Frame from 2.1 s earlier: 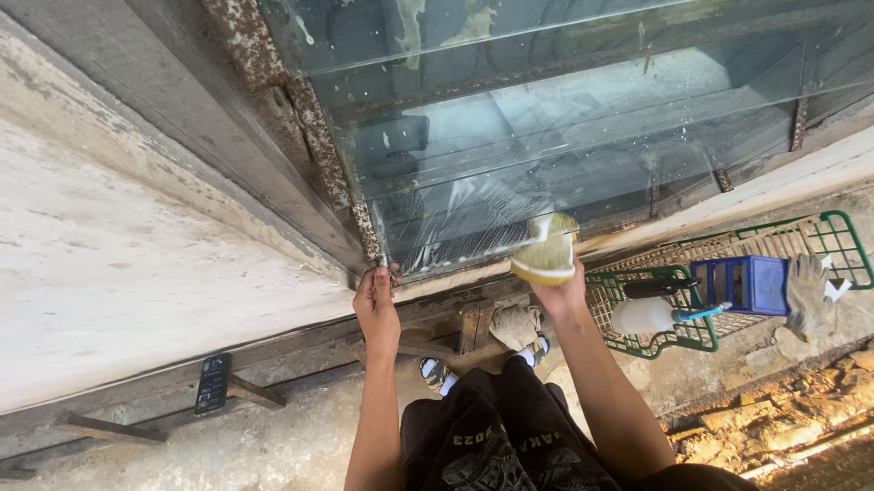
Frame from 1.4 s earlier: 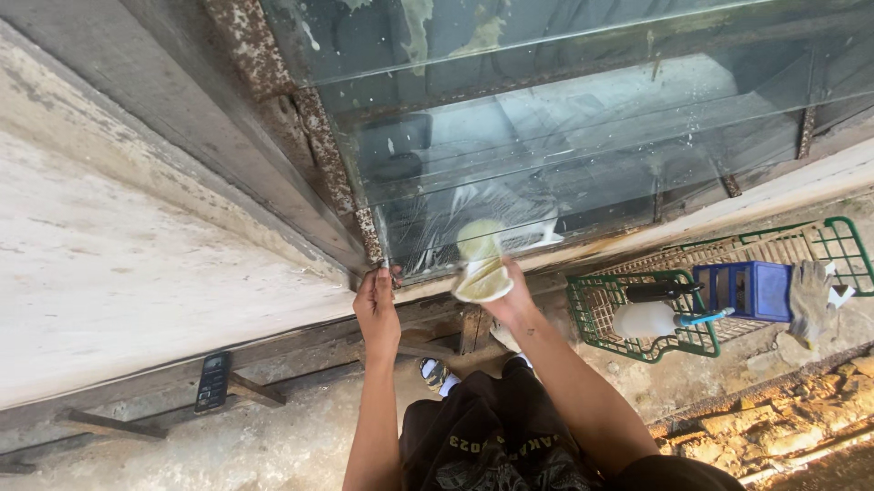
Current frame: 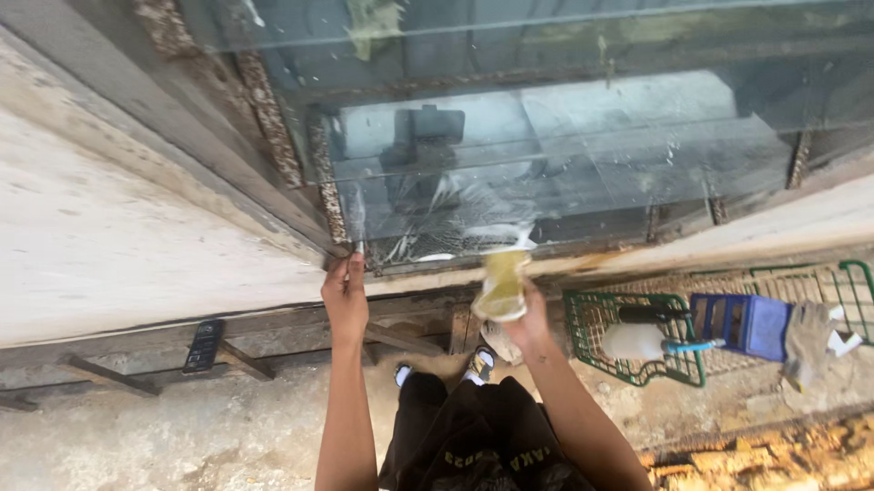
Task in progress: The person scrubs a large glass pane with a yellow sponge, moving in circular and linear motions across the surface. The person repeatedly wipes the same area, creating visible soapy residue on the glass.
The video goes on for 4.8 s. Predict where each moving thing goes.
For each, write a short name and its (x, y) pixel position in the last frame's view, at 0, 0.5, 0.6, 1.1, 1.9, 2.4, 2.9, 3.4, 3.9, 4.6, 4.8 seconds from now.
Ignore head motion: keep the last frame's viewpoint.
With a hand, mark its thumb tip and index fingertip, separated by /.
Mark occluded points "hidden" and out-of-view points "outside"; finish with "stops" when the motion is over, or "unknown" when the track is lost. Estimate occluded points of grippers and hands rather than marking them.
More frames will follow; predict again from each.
yellow sponge: (503, 285) (516, 243) (470, 232) (443, 200) (375, 228) (372, 215) (516, 227) (409, 247) (411, 224) (442, 214) (469, 201)
left hand: (356, 257)/(361, 260) (358, 264)/(366, 263) (358, 261)/(366, 261) (356, 259)/(365, 261) (351, 249)/(365, 247) stops
right hand: (518, 279)/(501, 272) (510, 245)/(521, 230) (459, 241)/(468, 219) (429, 221)/(429, 183) (370, 241)/(378, 217) (376, 225)/(357, 203) (493, 245)/(513, 223) (409, 288)/(403, 232) (407, 263)/(392, 200) (432, 246)/(433, 190) (449, 225)/(455, 179)

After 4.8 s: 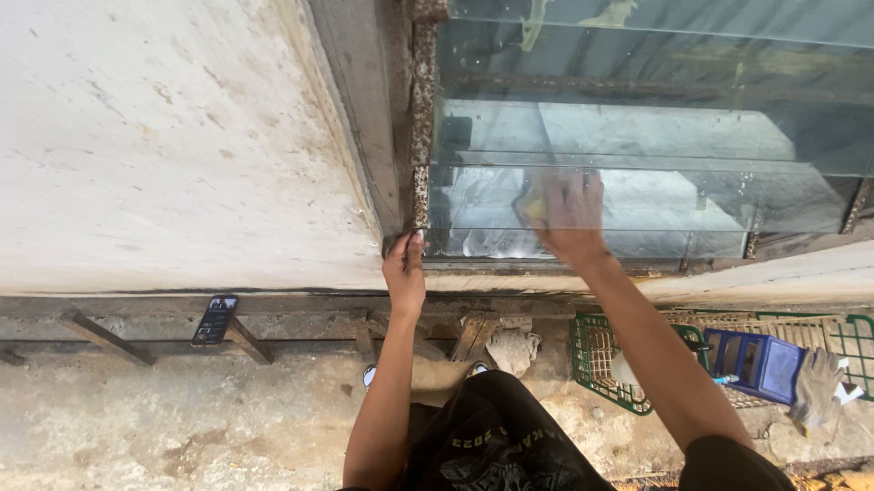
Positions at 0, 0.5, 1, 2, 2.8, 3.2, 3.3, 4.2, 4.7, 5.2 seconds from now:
yellow sponge: (538, 205) (507, 207) (488, 199) (466, 214) (454, 226) (465, 230) (478, 194) (486, 213) (496, 237) (498, 237)
right hand: (513, 225)/(527, 182) (494, 206)/(490, 200) (499, 243)/(466, 205) (449, 224)/(449, 220) (465, 236)/(447, 220) (471, 248)/(466, 205) (465, 219)/(481, 179) (492, 212)/(488, 212) (506, 246)/(495, 225) (493, 256)/(506, 216)

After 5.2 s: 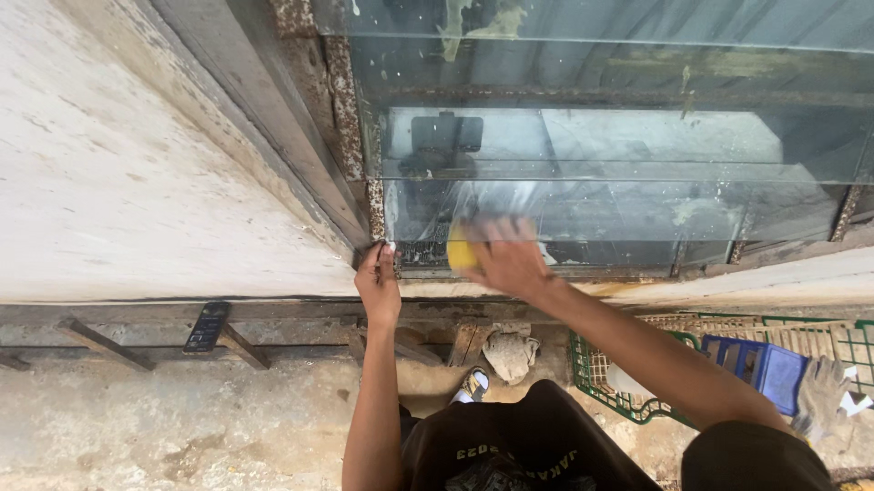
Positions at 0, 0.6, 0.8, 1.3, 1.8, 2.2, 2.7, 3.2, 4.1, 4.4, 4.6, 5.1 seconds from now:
yellow sponge: (466, 245) (472, 205) (468, 232) (440, 193) (491, 213) (415, 253) (417, 217) (411, 201) (450, 251) (427, 213) (410, 248) (474, 262)
right hand: (461, 264)/(473, 224) (470, 232)/(486, 206) (466, 233)/(473, 215) (440, 226)/(448, 195) (481, 222)/(486, 204) (416, 243)/(425, 233) (403, 228)/(400, 225) (397, 219)/(397, 205) (472, 261)/(426, 254) (429, 228)/(409, 225) (408, 256)/(397, 243) (476, 258)/(458, 251)

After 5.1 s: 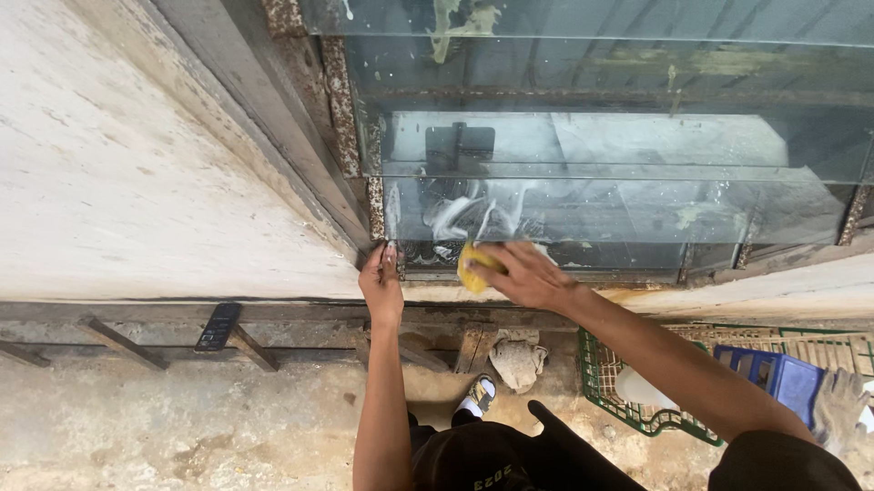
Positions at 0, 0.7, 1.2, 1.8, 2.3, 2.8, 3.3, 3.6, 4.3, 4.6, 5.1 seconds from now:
yellow sponge: (478, 266) (486, 202) (440, 226) (437, 236) (500, 221) (451, 211) (486, 248) (436, 234) (420, 243) (421, 228) (484, 227)
right hand: (480, 262)/(462, 254) (500, 229)/(492, 220) (444, 250)/(442, 243) (436, 236)/(432, 244) (482, 226)/(476, 225) (445, 207)/(459, 200) (468, 253)/(480, 232) (441, 244)/(435, 220) (414, 283)/(392, 216) (409, 253)/(412, 194) (467, 256)/(467, 196)

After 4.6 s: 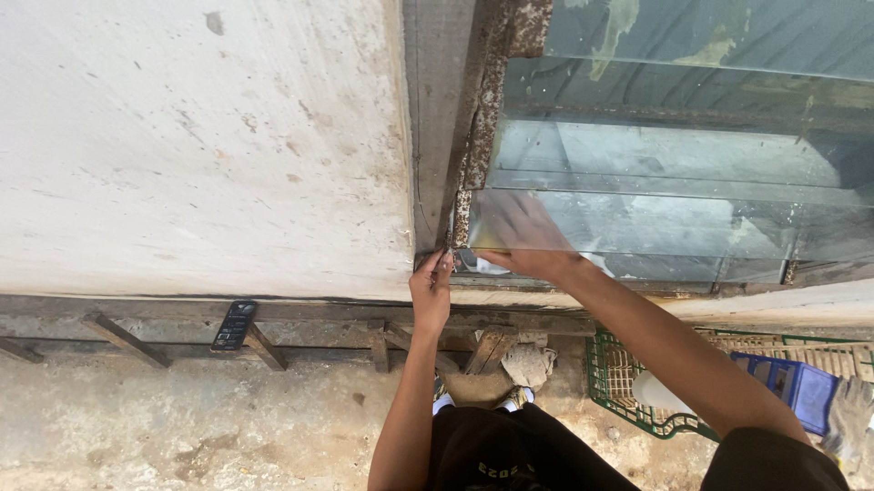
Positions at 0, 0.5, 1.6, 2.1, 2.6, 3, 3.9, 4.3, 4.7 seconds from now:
yellow sponge: (492, 232) (555, 232) (572, 222) (593, 216) (597, 231) (595, 220) (557, 212) (509, 225) (486, 259)
left hand: (448, 256)/(452, 249) (447, 259)/(454, 251) (436, 262)/(440, 258) (435, 265)/(441, 263) (436, 263)/(439, 261) (436, 262)/(439, 259) (441, 262)/(446, 258) stops
right hand: (478, 256)/(484, 197) (533, 260)/(542, 202) (564, 231)/(591, 205) (571, 231)/(608, 204) (582, 248)/(617, 216) (584, 236)/(624, 200) (540, 232)/(555, 195) (492, 256)/(502, 218) (476, 263)/(490, 259)

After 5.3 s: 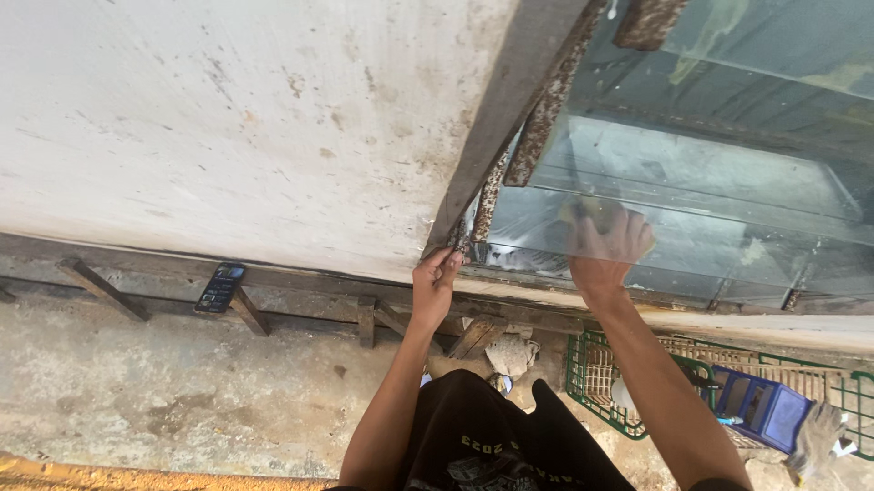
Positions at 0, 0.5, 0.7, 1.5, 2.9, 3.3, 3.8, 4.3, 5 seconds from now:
yellow sponge: (594, 222) (511, 214) (489, 254) (542, 215) (568, 257) (598, 266) (567, 230) (589, 241) (528, 215)
right hand: (573, 218)/(573, 216) (495, 245)/(502, 204) (491, 252)/(493, 224) (524, 224)/(527, 206) (575, 250)/(562, 231) (584, 277)/(584, 241) (570, 224)/(569, 222) (582, 238)/(575, 229) (503, 243)/(521, 202)

